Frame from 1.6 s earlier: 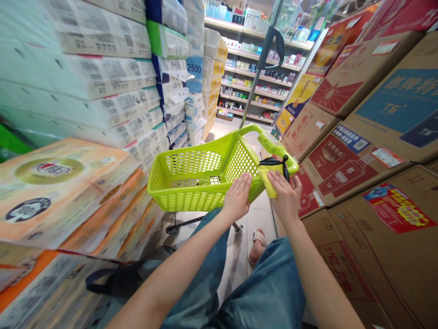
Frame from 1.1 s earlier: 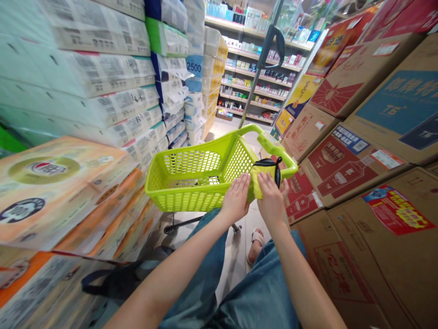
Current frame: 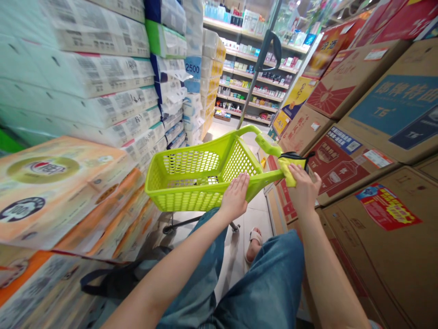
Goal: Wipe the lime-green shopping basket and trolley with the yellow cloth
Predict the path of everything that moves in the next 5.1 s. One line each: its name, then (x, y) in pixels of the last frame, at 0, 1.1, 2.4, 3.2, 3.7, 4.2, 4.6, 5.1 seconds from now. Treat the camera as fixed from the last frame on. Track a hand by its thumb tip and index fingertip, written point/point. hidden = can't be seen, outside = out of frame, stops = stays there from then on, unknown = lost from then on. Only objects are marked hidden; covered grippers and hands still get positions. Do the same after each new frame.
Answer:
yellow cloth with black trim: (293, 168) (267, 175) (264, 175) (259, 177) (276, 172) (289, 167) (259, 176) (270, 174)
right hand: (291, 179)/(286, 166) (265, 191)/(258, 174) (261, 185)/(255, 171) (258, 192)/(249, 178) (271, 186)/(266, 169) (288, 180)/(283, 165) (263, 191)/(253, 177) (267, 188)/(260, 173)

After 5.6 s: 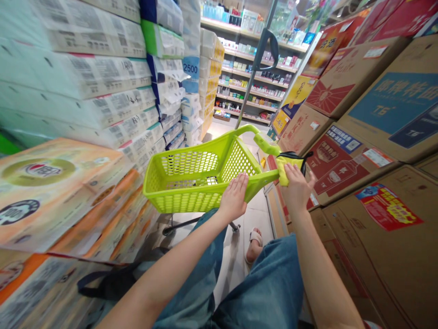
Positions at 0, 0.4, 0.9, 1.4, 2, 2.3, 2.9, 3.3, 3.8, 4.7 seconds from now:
yellow cloth with black trim: (290, 167) (268, 175) (287, 168) (279, 167) (267, 171) (277, 168) (274, 168) (280, 165) (249, 176) (275, 167)
lime-green shopping basket trolley: (208, 174) (208, 175) (206, 174) (199, 172) (197, 171) (197, 170) (197, 168) (199, 169) stops
left hand: (242, 202)/(249, 176) (242, 201)/(248, 177) (239, 201)/(244, 176) (231, 200)/(237, 175) stops
right hand: (287, 180)/(283, 164) (269, 189)/(262, 175) (282, 181)/(280, 165) (277, 181)/(273, 165) (268, 184)/(260, 170) (277, 179)/(273, 166) (273, 180)/(266, 167) (280, 180)/(273, 165) (254, 189)/(243, 176) (277, 181)/(269, 167)

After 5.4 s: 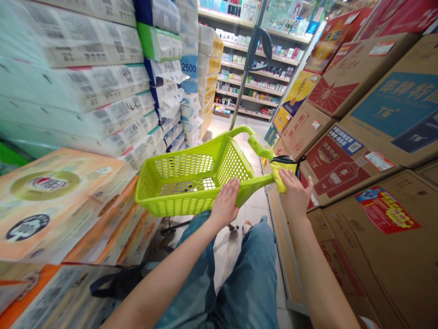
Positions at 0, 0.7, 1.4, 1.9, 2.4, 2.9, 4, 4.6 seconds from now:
yellow cloth with black trim: (284, 173) (282, 173) (278, 172) (277, 174) (249, 181) (263, 177) (274, 176) (252, 182)
right hand: (283, 186)/(276, 171) (281, 186)/(275, 171) (277, 185)/(271, 170) (278, 186)/(269, 173) (251, 194)/(240, 182) (259, 190)/(252, 176) (275, 189)/(267, 174) (256, 195)/(246, 182)

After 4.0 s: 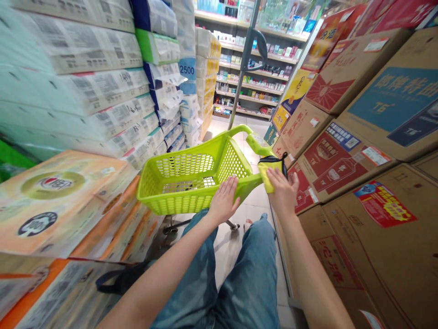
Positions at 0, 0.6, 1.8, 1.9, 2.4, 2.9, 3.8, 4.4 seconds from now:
yellow cloth with black trim: (271, 173) (249, 179) (252, 176) (246, 178) (262, 172) (281, 167) (270, 168) (278, 167)
right hand: (272, 185)/(264, 171) (254, 191)/(244, 179) (252, 193)/(244, 176) (249, 195)/(239, 179) (260, 186)/(254, 171) (282, 181)/(275, 165) (267, 180)/(262, 166) (279, 180)/(271, 167)

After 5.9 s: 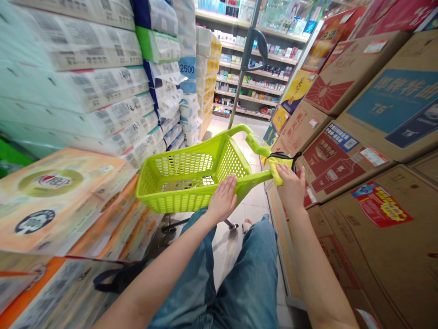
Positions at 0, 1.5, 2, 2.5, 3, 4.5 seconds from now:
yellow cloth with black trim: (281, 168) (272, 169) (264, 173) (246, 179) (259, 173) (242, 179)
right hand: (280, 179)/(274, 166) (270, 183)/(264, 168) (269, 186)/(257, 173) (248, 193)/(237, 179) (257, 187)/(251, 171) (244, 192)/(236, 178)

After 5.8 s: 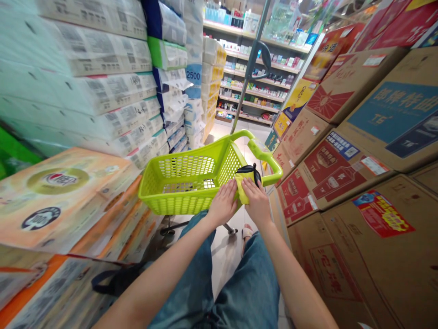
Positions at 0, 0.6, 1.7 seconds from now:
yellow cloth with black trim: (246, 183) (245, 184) (273, 172)
right hand: (250, 199)/(240, 183) (246, 198)/(237, 184) (280, 180)/(271, 173)

